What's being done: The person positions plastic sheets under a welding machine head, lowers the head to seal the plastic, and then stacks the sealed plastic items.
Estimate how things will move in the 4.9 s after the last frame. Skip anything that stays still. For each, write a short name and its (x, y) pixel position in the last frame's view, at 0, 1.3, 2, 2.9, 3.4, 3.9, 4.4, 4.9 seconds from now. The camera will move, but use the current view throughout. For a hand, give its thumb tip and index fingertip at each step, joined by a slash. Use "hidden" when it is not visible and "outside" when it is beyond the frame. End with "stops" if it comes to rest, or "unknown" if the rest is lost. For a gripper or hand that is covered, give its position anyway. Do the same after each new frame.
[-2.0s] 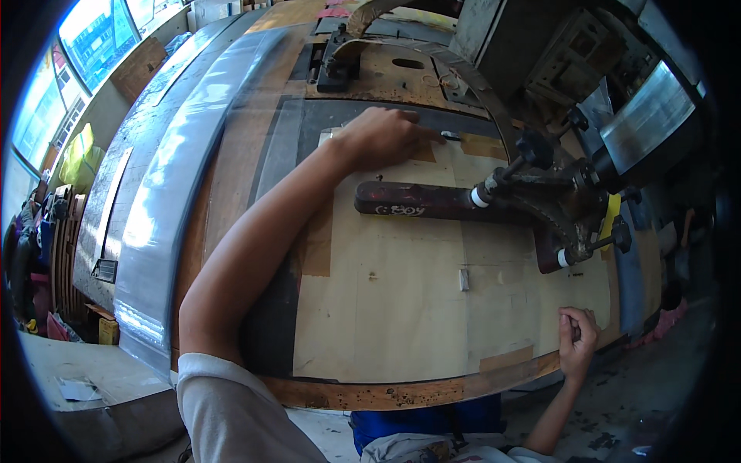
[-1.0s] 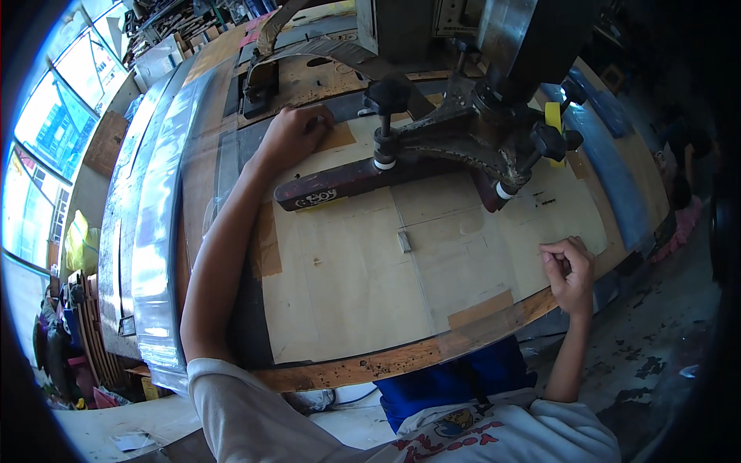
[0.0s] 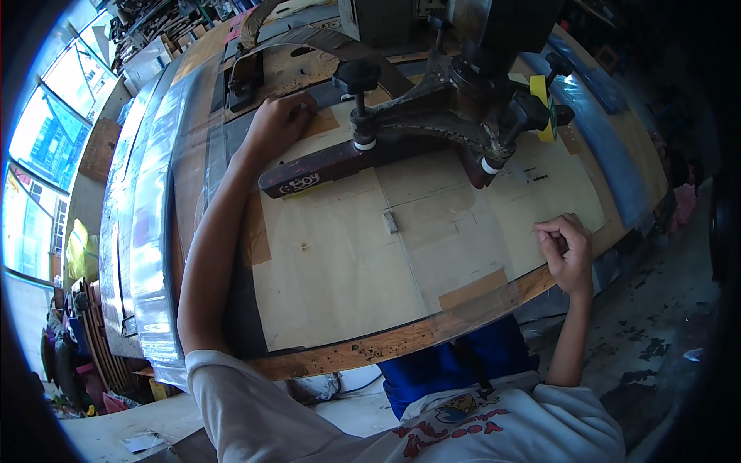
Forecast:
long clear plastic sleeve: (440, 211) (440, 204) (433, 225) (451, 254) (481, 250) (501, 253) (525, 252) (653, 261)
left hand: (307, 107)/(314, 103) (309, 106)/(315, 102) (234, 121)/(243, 125) (465, 308)/(447, 260) (489, 277)/(478, 257) (502, 268)/(499, 264) (509, 264)/(509, 256) unknown
right hand: (542, 227)/(539, 226) (542, 225)/(540, 222) (474, 277)/(463, 258) (473, 270)/(465, 235) (495, 234)/(488, 214) (490, 231)/(496, 220) (530, 205)/(533, 194) (543, 307)/(543, 276)

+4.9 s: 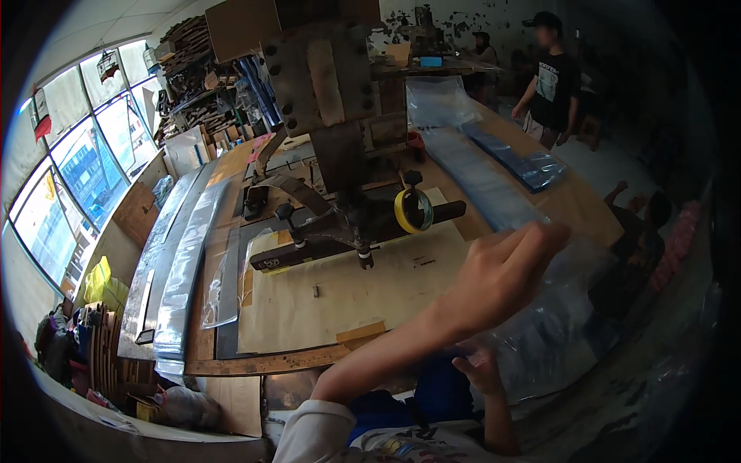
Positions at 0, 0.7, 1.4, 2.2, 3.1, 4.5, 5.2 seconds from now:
long clear plastic sleeve: (527, 295) (528, 194) (502, 210) (493, 192) (498, 207) (494, 196) (493, 196)
left hand: (544, 237)/(555, 223) (537, 134)/(506, 109) (501, 191)/(476, 176) (489, 175)/(457, 169) (485, 175)/(455, 165) unknown
right hand: (452, 360)/(454, 337) (569, 231)/(568, 231) (552, 207)/(555, 205) (477, 161)/(485, 161) (535, 228)/(538, 220) (555, 240)/(559, 235) (547, 240)/(551, 229)

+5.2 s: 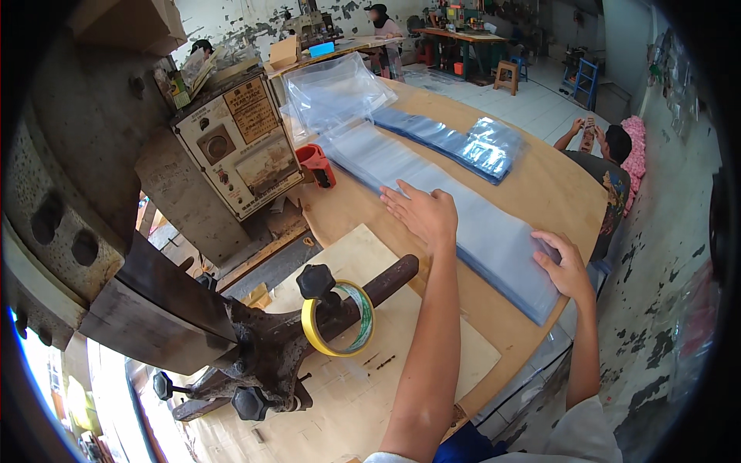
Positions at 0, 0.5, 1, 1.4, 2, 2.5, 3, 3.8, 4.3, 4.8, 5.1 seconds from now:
right hand: (536, 252)/(536, 232) (545, 240)/(551, 237) (549, 238)/(550, 237) (550, 238)/(551, 238) (551, 238)/(551, 238) (551, 239)/(551, 238) (552, 240)/(552, 237) (552, 238)/(552, 238) (548, 245)/(550, 245) (546, 249)/(547, 236) (541, 256)/(541, 239)

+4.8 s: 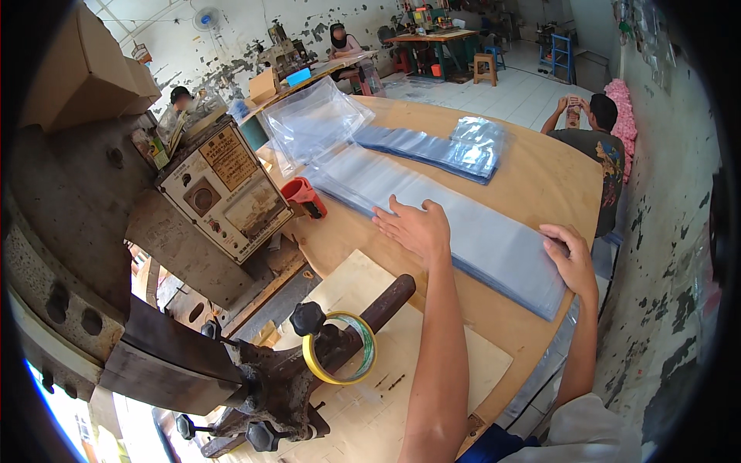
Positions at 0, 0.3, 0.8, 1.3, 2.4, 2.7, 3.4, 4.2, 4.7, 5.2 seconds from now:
right hand: (545, 241)/(545, 227) (542, 249)/(539, 231) (515, 206)/(512, 199) (375, 172)/(396, 171) (539, 244)/(537, 228) (573, 219)/(543, 227) (551, 230)/(549, 230) (547, 232)/(545, 232) stops

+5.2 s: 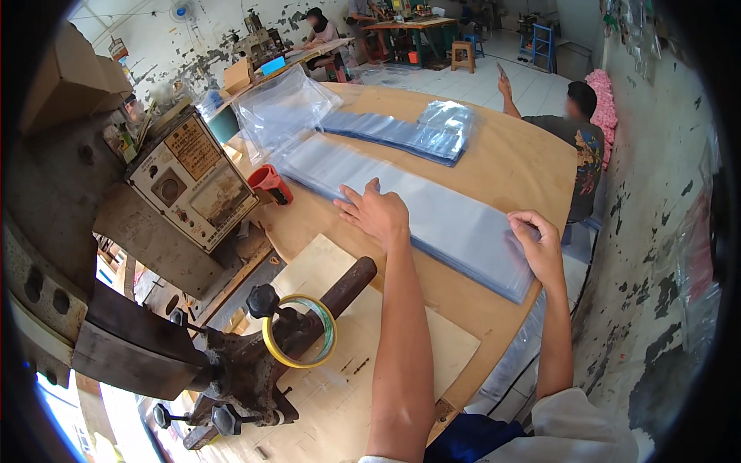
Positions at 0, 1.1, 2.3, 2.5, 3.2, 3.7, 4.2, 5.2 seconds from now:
left hand: (380, 194)/(374, 178) (397, 186)/(390, 176) stops

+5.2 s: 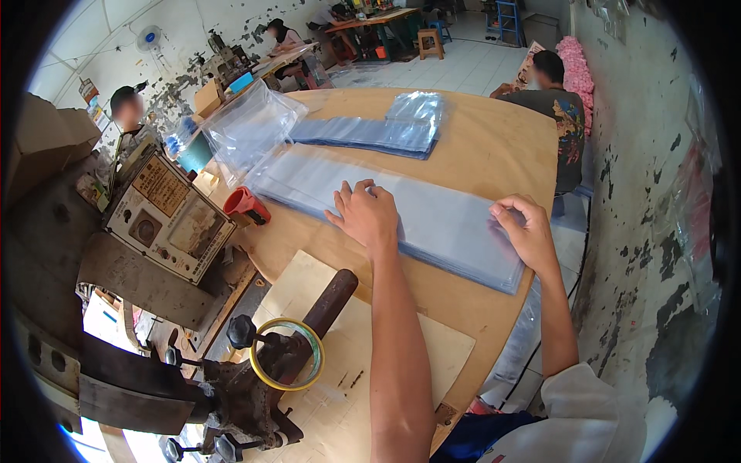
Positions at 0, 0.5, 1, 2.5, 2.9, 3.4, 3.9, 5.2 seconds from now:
right hand: (495, 207)/(494, 207) (495, 207)/(496, 207) (494, 207)/(495, 207) (487, 218)/(490, 212) (481, 225)/(484, 218) (480, 223)/(482, 216) (483, 220)/(484, 217) (486, 219)/(489, 215)

